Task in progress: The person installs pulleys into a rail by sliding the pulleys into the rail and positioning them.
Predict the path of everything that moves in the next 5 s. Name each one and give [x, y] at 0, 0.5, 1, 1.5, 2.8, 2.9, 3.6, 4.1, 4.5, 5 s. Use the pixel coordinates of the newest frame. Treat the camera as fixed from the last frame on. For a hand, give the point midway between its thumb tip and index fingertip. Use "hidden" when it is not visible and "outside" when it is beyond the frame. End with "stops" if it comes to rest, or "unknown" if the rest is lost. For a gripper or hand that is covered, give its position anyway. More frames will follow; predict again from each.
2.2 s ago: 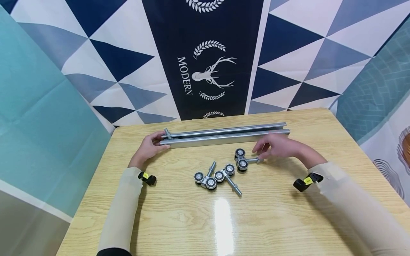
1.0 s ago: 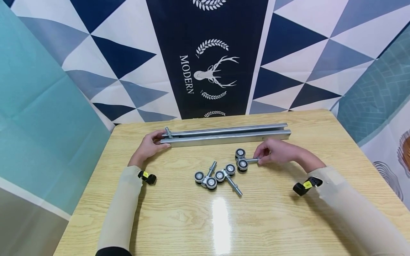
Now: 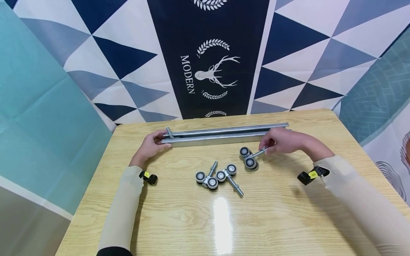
metal four-wheel pulley with bolt: [250, 157] [253, 156] [260, 153] [261, 153] stops

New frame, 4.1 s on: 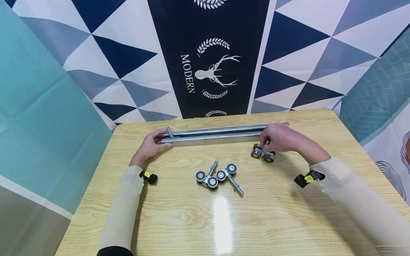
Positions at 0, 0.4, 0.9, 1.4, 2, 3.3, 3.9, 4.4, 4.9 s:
metal four-wheel pulley with bolt: [263, 152] [263, 152] [264, 152] [266, 150] [274, 143] [297, 127] [305, 123] [304, 123] [301, 126]
right hand: [270, 148] [270, 148] [271, 148] [275, 145] [283, 137] [306, 121] [313, 117] [312, 118] [309, 121]

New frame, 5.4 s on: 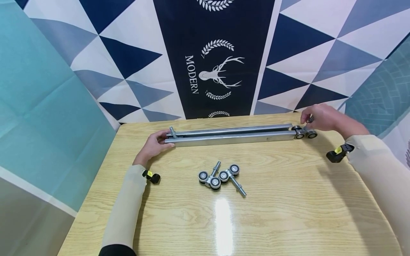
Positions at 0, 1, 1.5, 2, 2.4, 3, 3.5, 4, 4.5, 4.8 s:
metal four-wheel pulley with bolt: [304, 132] [303, 133] [301, 132] [297, 132] [298, 132] [298, 131] [298, 131] [295, 131] [284, 129] [281, 129]
right hand: [312, 126] [309, 127] [308, 126] [305, 126] [303, 124] [306, 122] [305, 122] [302, 122] [293, 123] [289, 123]

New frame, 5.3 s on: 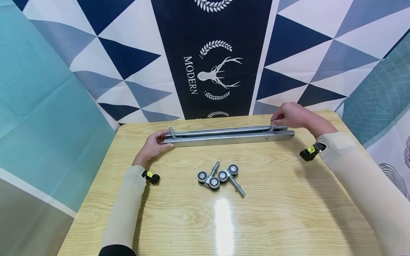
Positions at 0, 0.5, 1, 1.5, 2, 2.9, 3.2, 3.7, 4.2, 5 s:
metal four-wheel pulley with bolt: [272, 129] [261, 130] [253, 130] [241, 131] [231, 131] [212, 133] [206, 133] stops
right hand: [279, 125] [269, 125] [259, 126] [247, 127] [236, 128] [216, 129] [210, 130] stops

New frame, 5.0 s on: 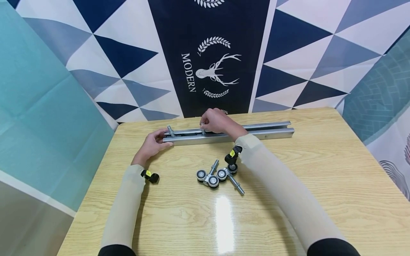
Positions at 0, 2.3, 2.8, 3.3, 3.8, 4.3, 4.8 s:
right hand: [207, 128] [230, 140] [244, 142] [242, 160] [242, 183] [243, 193] [242, 195]

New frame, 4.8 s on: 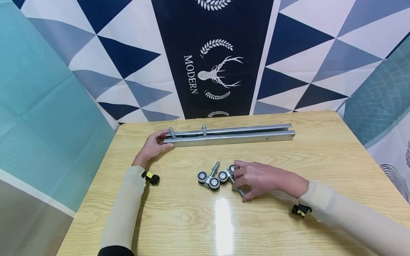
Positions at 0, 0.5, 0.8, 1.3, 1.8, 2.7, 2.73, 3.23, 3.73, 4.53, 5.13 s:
metal four-wheel pulley with bolt: [230, 177] [230, 176] [230, 175] [227, 172] [226, 172] [239, 166] [239, 165] [249, 164] [251, 162] [250, 158] [250, 155]
right hand: [244, 197] [243, 194] [245, 192] [245, 181] [247, 172] [255, 162] [256, 161] [262, 158] [261, 154] unknown

